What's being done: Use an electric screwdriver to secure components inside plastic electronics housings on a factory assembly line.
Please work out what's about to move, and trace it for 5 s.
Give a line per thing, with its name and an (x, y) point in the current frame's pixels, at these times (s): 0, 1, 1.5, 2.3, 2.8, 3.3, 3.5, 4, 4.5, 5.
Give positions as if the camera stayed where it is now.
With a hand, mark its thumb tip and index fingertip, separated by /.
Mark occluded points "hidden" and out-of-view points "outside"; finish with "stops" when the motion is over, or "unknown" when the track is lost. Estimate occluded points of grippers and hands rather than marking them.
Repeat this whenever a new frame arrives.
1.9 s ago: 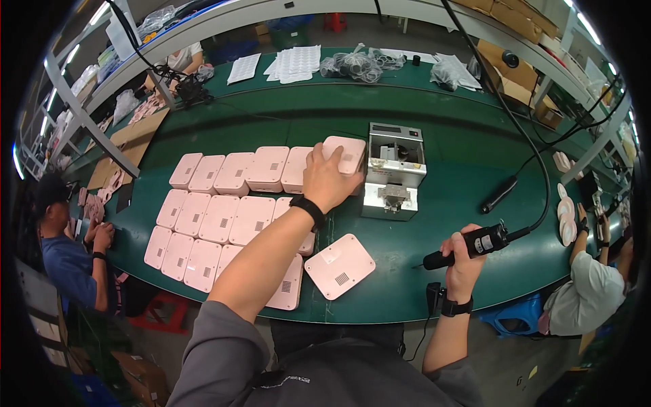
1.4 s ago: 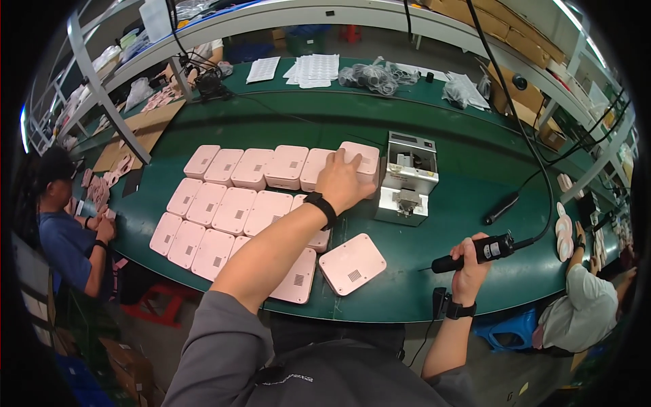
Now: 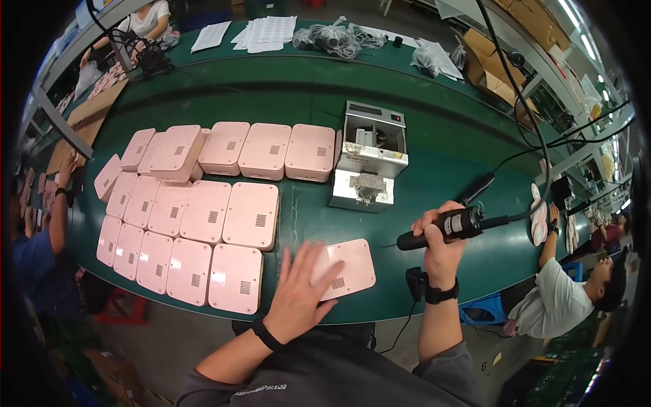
black electric screwdriver: (446, 227) (447, 189) (455, 200) (412, 205) (451, 211) (445, 174) (447, 186) (454, 220) (449, 206) (443, 197)
pink plastic housing: (343, 269) (340, 272) (357, 256) (363, 255) (358, 254) (358, 261) (358, 260) (358, 260) (357, 260) (358, 254)
left hand: (330, 302)/(335, 261) (326, 303)/(327, 262) (342, 284)/(344, 243) (363, 208)/(332, 189) (355, 266)/(329, 222) (343, 288)/(343, 240) (342, 288)/(341, 240) unknown
right hand: (433, 223)/(444, 209) (438, 175)/(442, 172) (445, 185)/(446, 181) (395, 191)/(398, 195) (430, 203)/(433, 201) (427, 153)/(431, 147) (428, 169)/(430, 161) (444, 207)/(448, 199) (434, 192)/(436, 187) (435, 181)/(433, 174)

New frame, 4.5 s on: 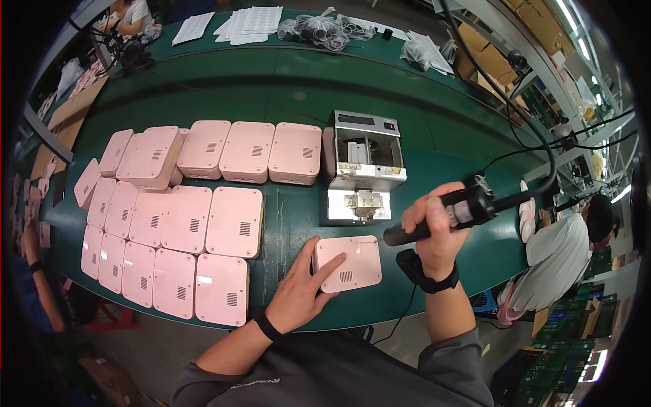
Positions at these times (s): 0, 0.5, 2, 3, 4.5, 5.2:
black electric screwdriver: (448, 215) (444, 208) (407, 221) (452, 200) (449, 261) (448, 261)
pink plastic housing: (348, 264) (349, 257) (349, 258) (334, 255) stops
left hand: (334, 293)/(344, 256) (333, 288)/(344, 252) (334, 289)/(345, 250) (324, 288)/(326, 250) stops
right hand: (432, 200)/(434, 194) (435, 191)/(433, 182) (381, 217)/(388, 194) (443, 179)/(445, 167) (446, 254)/(446, 236) (444, 254)/(444, 235)

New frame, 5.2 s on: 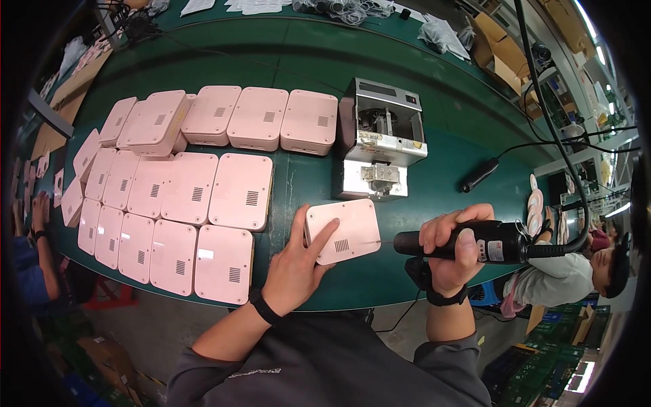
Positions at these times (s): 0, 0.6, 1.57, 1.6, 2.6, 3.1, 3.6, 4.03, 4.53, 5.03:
black electric screwdriver: (468, 242) (480, 305) (477, 267) (477, 264) (483, 181) (456, 252) (428, 268) (480, 192) (425, 262) (390, 279)
left hand: (330, 268)/(335, 223) (354, 283)/(354, 272) (335, 272)/(330, 221) (334, 272)/(328, 222) (331, 258)/(342, 222) (328, 258)/(338, 220) (329, 257)/(338, 219) (332, 259)/(341, 219) (335, 260)/(334, 210) (336, 262)/(335, 210)
right hand: (466, 234)/(465, 215) (505, 326)/(496, 278) (481, 267)/(481, 237) (480, 263)/(479, 235) (482, 157)/(480, 146) (449, 252)/(448, 220) (406, 274)/(417, 237) (474, 170)/(473, 159) (420, 268)/(422, 222) (352, 294)/(376, 245)

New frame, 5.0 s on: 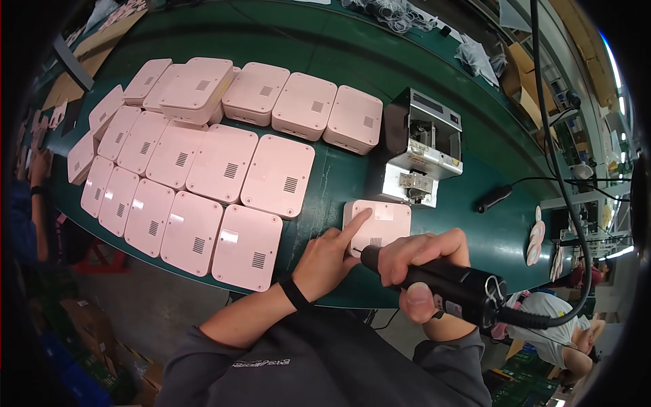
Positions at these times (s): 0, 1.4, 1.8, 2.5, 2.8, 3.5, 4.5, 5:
black electric screwdriver: (437, 281) (509, 280) (506, 275) (513, 203) (499, 212) (482, 249) (493, 230) (475, 224)
pink plastic housing: (377, 230) (422, 56) stops
pink plastic housing: (354, 118) (354, 118) (349, 128) (364, 275) (361, 270) (364, 260) (372, 252) (377, 248)
left hand: (356, 261)/(367, 210) (319, 90)/(312, 91) (334, 150)/(360, 118) (328, 293)/(359, 271) (337, 293)/(364, 263) (340, 287)/(365, 252) unknown
right hand: (404, 292)/(425, 249) (525, 275)/(517, 260) (522, 270)/(514, 256) (513, 184)/(511, 177) (495, 192)/(491, 188) (470, 242)/(472, 229) (487, 215)/(486, 201) (468, 208)/(466, 199)

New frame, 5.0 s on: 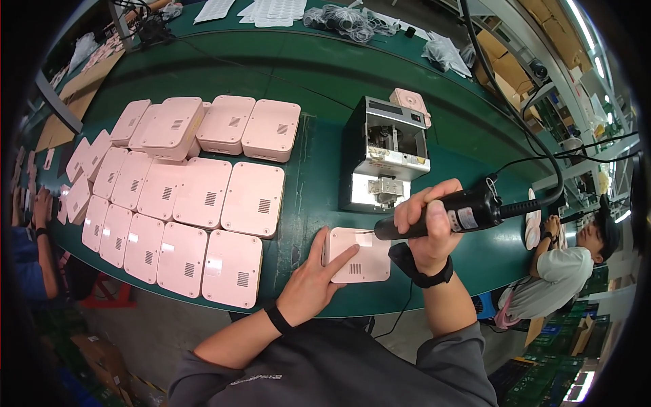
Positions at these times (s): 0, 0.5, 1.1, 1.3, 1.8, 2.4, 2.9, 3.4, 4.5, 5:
black electric screwdriver: (444, 217) (463, 175) (419, 216) (417, 216) (472, 186) (464, 244) (452, 242) (463, 189) (472, 206) (441, 267)
pink plastic housing: (358, 255) (365, 251) (364, 251) (363, 252) (346, 240) (346, 239) (346, 239) (347, 239) (353, 244) (355, 243)
left hand: (339, 284)/(357, 249) (346, 278)/(365, 243) (346, 279)/(365, 243) (345, 279)/(365, 245) (333, 272)/(341, 233) unknown
right hand: (431, 202)/(430, 193) (453, 162)/(452, 155) (388, 210)/(399, 191) (386, 209)/(397, 192) (459, 165)/(460, 156) (451, 232)/(454, 220) (436, 230)/(439, 220) (455, 175)/(455, 165) (467, 187)/(466, 176) (438, 263)/(433, 234)

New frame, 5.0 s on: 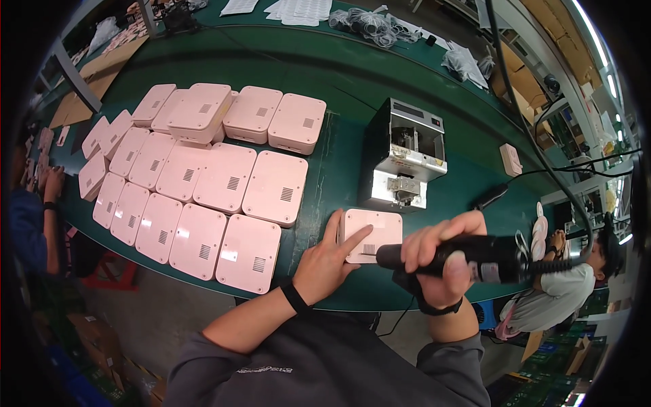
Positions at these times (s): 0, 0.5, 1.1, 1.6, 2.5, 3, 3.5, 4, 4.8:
black electric screwdriver: (458, 257) (422, 266) (414, 268) (520, 258) (480, 256) (486, 265) (496, 250) (476, 178) (466, 227)
pink plastic housing: (372, 236) (371, 236) (370, 237) (352, 292) (320, 70) stops
pink plastic housing: (297, 122) (297, 122) (297, 122) (297, 122) (301, 117) (320, 120) (358, 278) (369, 269) (364, 252)
left hand: (354, 266)/(369, 229) (352, 264)/(369, 229) (352, 264)/(368, 228) (322, 299)/(329, 268) (316, 146)/(302, 105) (310, 145)/(312, 106) (332, 313)/(359, 295) (351, 296)/(367, 252) (351, 282)/(361, 237)
right hand: (456, 252)/(451, 227) (389, 272)/(405, 239) (377, 271)/(395, 240) (546, 248)/(530, 231) (492, 245)/(483, 238) (492, 254)/(486, 246) (506, 235)/(498, 223) (467, 162)/(466, 159) (451, 214)/(455, 206)

